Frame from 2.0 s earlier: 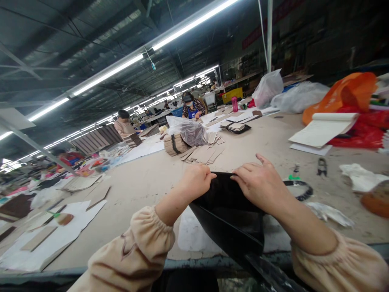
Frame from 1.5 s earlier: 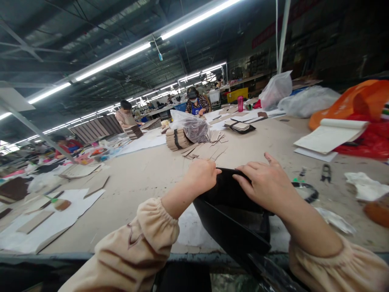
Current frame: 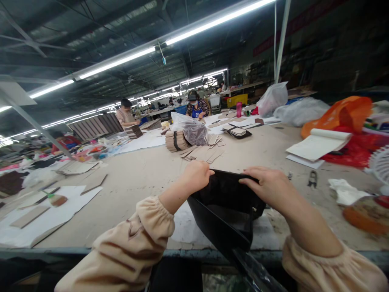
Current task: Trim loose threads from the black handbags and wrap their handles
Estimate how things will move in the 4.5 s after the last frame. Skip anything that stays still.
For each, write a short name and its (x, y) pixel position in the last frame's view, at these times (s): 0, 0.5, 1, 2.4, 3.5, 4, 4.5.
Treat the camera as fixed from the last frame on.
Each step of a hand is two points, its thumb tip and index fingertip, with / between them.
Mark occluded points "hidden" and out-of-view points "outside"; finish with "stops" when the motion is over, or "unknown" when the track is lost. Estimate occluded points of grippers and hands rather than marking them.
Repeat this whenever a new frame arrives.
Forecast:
black handbag: (226, 208) (231, 220) (233, 245) (236, 236) (233, 238) (233, 243) (236, 251)
left hand: (213, 171)/(207, 175) (218, 182)/(210, 185) (222, 190)/(217, 191) (214, 184)/(209, 189) (210, 183)/(207, 189) (209, 196)/(204, 178) (204, 203)/(199, 186)
right hand: (241, 179)/(241, 176) (253, 194)/(258, 198) (235, 199)/(235, 191) (226, 186)/(232, 192) (218, 185)/(222, 189) stops

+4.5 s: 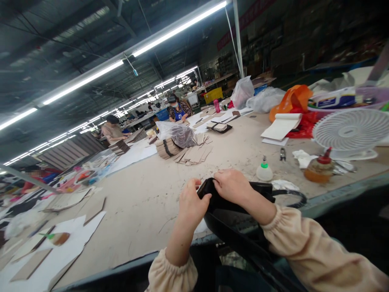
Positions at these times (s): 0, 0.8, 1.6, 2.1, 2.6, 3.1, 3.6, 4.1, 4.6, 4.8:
black handbag: (237, 221) (228, 219) (227, 219) (228, 220) (228, 220) (228, 221) (227, 220) stops
left hand: (207, 195)/(201, 184) (203, 195)/(204, 187) (207, 195)/(207, 194) (203, 188)/(201, 192) (202, 185)/(200, 190) stops
right hand: (215, 180)/(218, 183) (215, 182)/(217, 185) (216, 183)/(218, 185) (216, 182)/(218, 184) (215, 181)/(218, 183) (214, 182)/(215, 182) (209, 184)/(208, 180) (206, 181)/(208, 181) stops

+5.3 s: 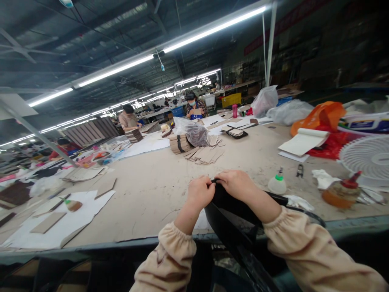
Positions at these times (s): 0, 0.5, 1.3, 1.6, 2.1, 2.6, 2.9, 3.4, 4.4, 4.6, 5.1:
black handbag: (235, 219) (234, 219) (232, 218) (232, 219) (231, 219) (232, 219) (231, 218) (231, 220) (227, 218) stops
left hand: (213, 185)/(211, 187) (212, 187)/(211, 187) (209, 185)/(209, 187) (209, 185)/(209, 187) (208, 183)/(208, 186) (208, 183)/(207, 186) (208, 183)/(207, 186) (207, 186)/(207, 186) (200, 191)/(204, 187) stops

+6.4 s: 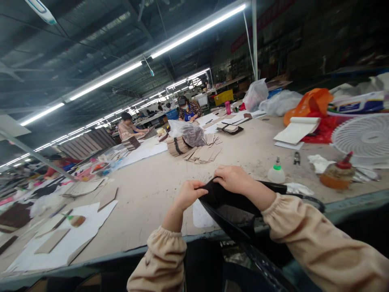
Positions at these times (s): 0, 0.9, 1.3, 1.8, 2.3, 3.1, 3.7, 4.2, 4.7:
left hand: (208, 192)/(209, 190) (204, 190)/(210, 180) (201, 187)/(203, 188) (202, 188)/(204, 183) (202, 188)/(201, 181) (200, 188)/(200, 180) (201, 183)/(205, 185) stops
right hand: (215, 179)/(218, 180) (215, 179)/(213, 178) (215, 177)/(215, 177) (215, 180)/(214, 179) (209, 183)/(209, 179) (207, 184)/(214, 180) (207, 185)/(215, 180) (207, 183)/(209, 181) (207, 184)/(208, 183)

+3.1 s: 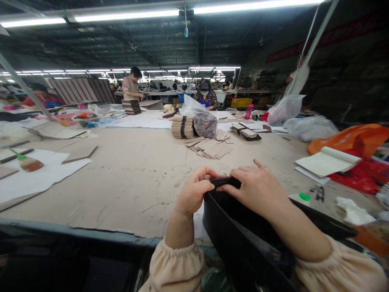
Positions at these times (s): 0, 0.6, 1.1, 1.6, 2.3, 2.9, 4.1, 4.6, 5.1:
black handbag: (250, 235) (252, 236) (254, 233) (253, 233) (251, 233) (250, 233) (255, 246) (253, 241) (254, 239)
left hand: (214, 188)/(217, 177) (218, 181)/(220, 187) (217, 180)/(220, 189) (216, 181)/(220, 189) (213, 186)/(214, 185) (213, 185)/(212, 192) (210, 183)/(216, 184) stops
right hand: (223, 185)/(233, 184) (223, 187)/(235, 184) (226, 184)/(226, 183) (226, 186)/(225, 186) (222, 181)/(224, 184) (218, 183)/(221, 184) (220, 201)/(222, 206) (220, 191)/(223, 197) (222, 192)/(223, 198)

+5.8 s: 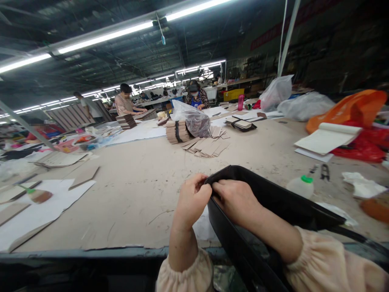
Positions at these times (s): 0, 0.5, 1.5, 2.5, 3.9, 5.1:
black handbag: (253, 234) (253, 235) (253, 234) (251, 234) (254, 231) (251, 222)
left hand: (209, 186)/(215, 185) (209, 187)/(214, 182) (213, 185)/(215, 184) (209, 185)/(214, 182) (209, 182)/(212, 183) (206, 186)/(208, 181)
right hand: (215, 194)/(216, 196) (219, 196)/(221, 198) (214, 193)/(214, 194) (215, 194)/(219, 196) (220, 189)/(227, 189) (211, 180)/(215, 184)

